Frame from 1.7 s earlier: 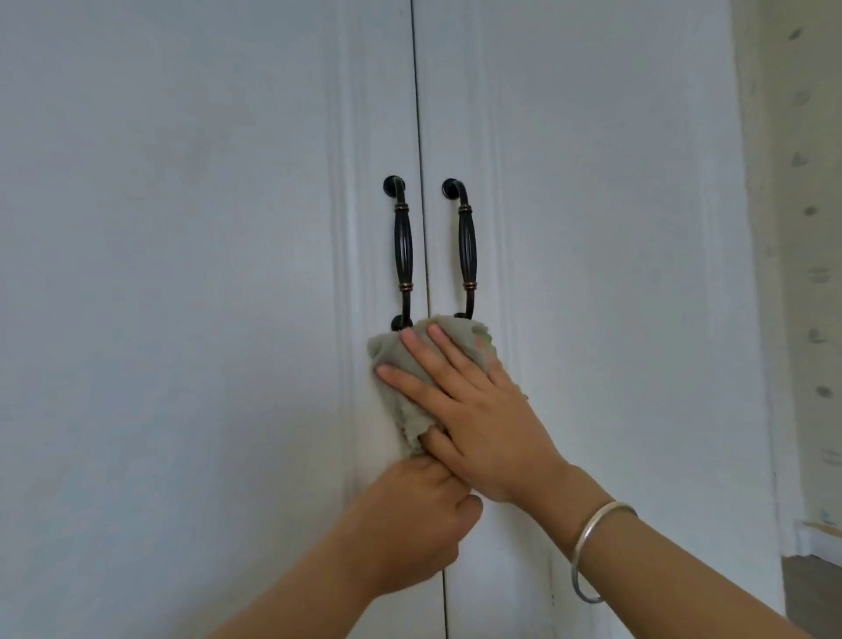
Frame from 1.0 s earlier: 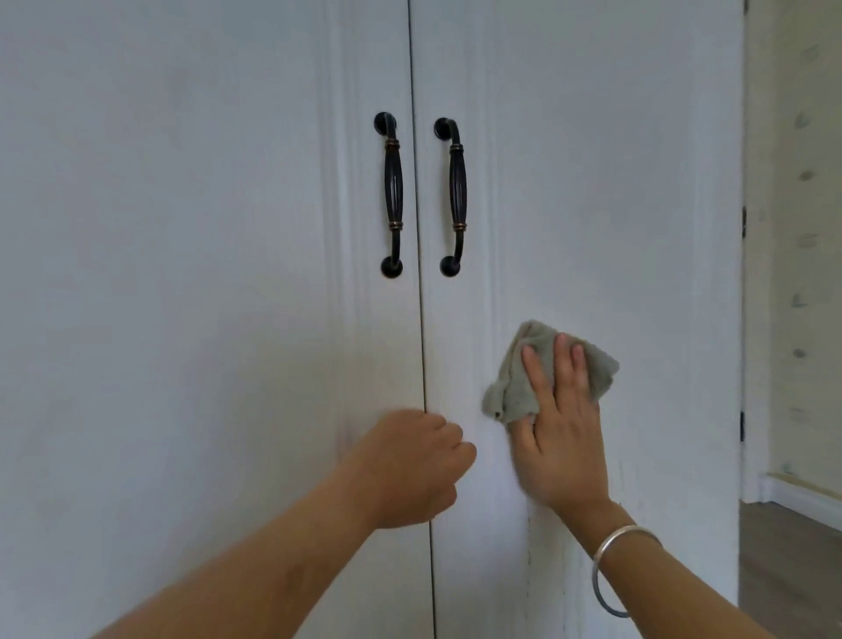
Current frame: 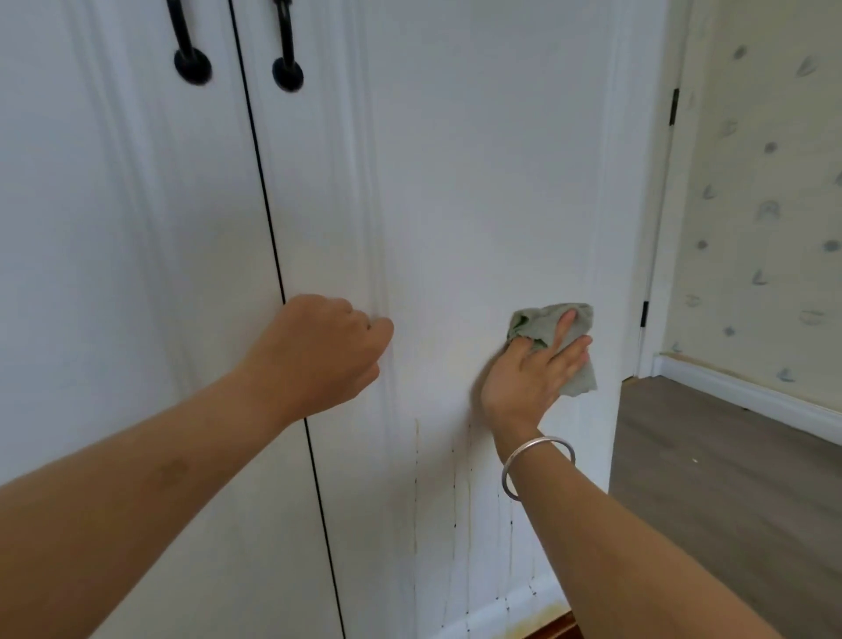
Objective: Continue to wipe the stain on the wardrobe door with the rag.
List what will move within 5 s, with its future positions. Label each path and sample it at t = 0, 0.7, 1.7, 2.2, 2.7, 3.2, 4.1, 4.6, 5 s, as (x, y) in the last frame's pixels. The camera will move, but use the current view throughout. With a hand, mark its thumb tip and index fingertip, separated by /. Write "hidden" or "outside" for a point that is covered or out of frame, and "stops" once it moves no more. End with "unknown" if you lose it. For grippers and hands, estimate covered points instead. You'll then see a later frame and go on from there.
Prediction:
grey-green rag: (554, 343) (531, 409) (433, 426) (434, 413) (439, 409) (433, 534) outside outside outside
left hand: (346, 349)/(340, 356) (341, 341)/(342, 355) (343, 332)/(343, 350) (337, 338)/(341, 351) (363, 390)/(362, 404) (366, 444)/(360, 466) stops
right hand: (534, 341)/(578, 312) (506, 389)/(551, 388) (387, 450)/(422, 396) (385, 435)/(426, 383) (382, 423)/(431, 380) (393, 534)/(441, 502) (359, 630)/(422, 629) outside outside

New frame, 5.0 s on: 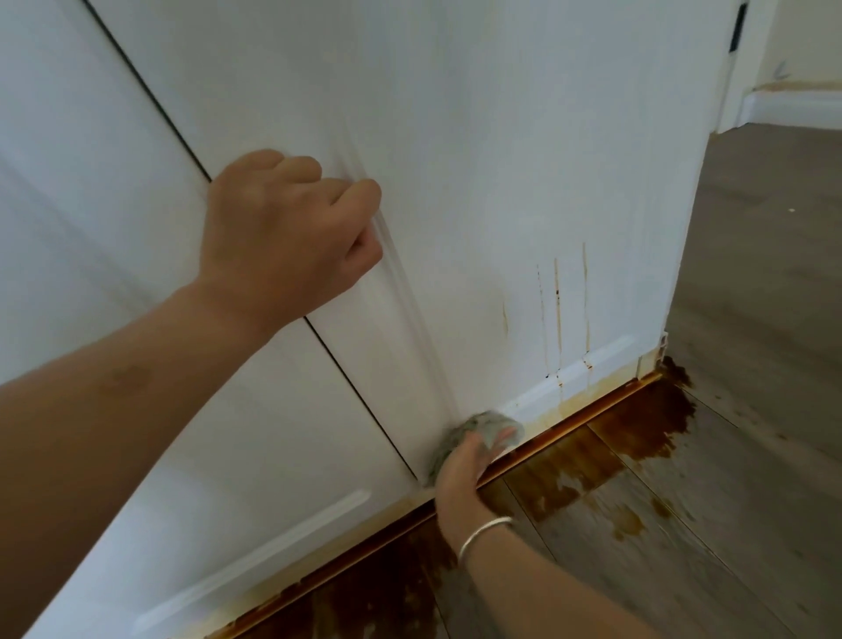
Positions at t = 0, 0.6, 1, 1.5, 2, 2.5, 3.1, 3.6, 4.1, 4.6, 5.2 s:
grey-green rag: (476, 441) (538, 183) (550, 338) (579, 265) (588, 368) (587, 374) (440, 451) (408, 447) (373, 492) (325, 373) (437, 470)
left hand: (330, 194)/(322, 225) (433, 229)/(416, 256) (430, 266)/(439, 271) (459, 269)/(458, 284) (462, 277)/(469, 288) (463, 275)/(470, 288) (452, 302)/(454, 313) (270, 362)/(258, 374) (213, 384)/(202, 391) (204, 381)/(194, 400) (205, 375)/(198, 394)
right hand: (485, 430)/(512, 434) (491, 199)/(545, 134) (516, 332)/(571, 312) (534, 271)/(587, 234) (563, 360)/(600, 344) (555, 380)/(579, 361) (416, 464)/(457, 418) (407, 442)/(428, 416) (351, 505)/(393, 445) (295, 396)/(316, 341) (438, 456)/(415, 459)

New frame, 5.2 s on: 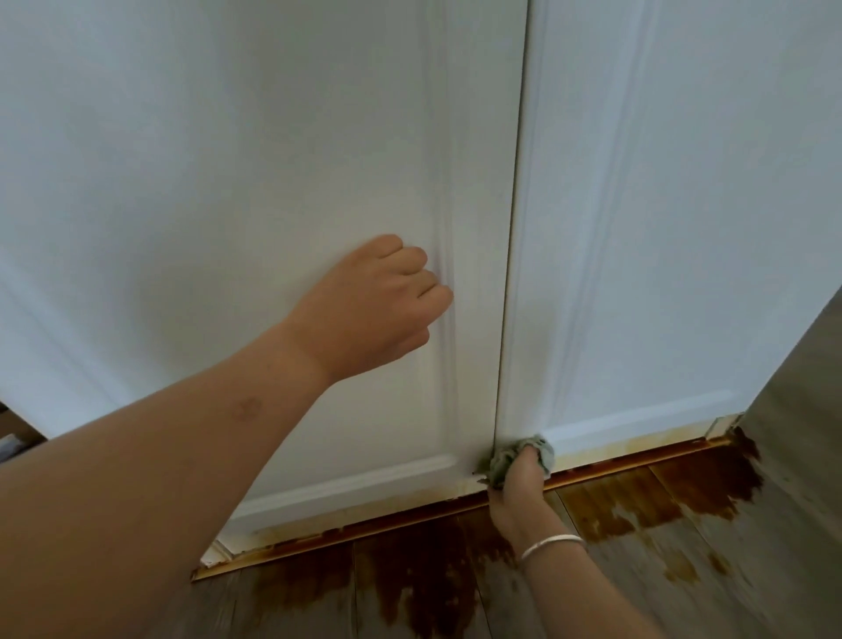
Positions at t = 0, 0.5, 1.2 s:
grey-green rag: (517, 460) (424, 499) outside
left hand: (405, 297)/(402, 312) (420, 383)/(401, 386) outside
right hand: (521, 447)/(497, 443) (411, 460)/(388, 468) outside

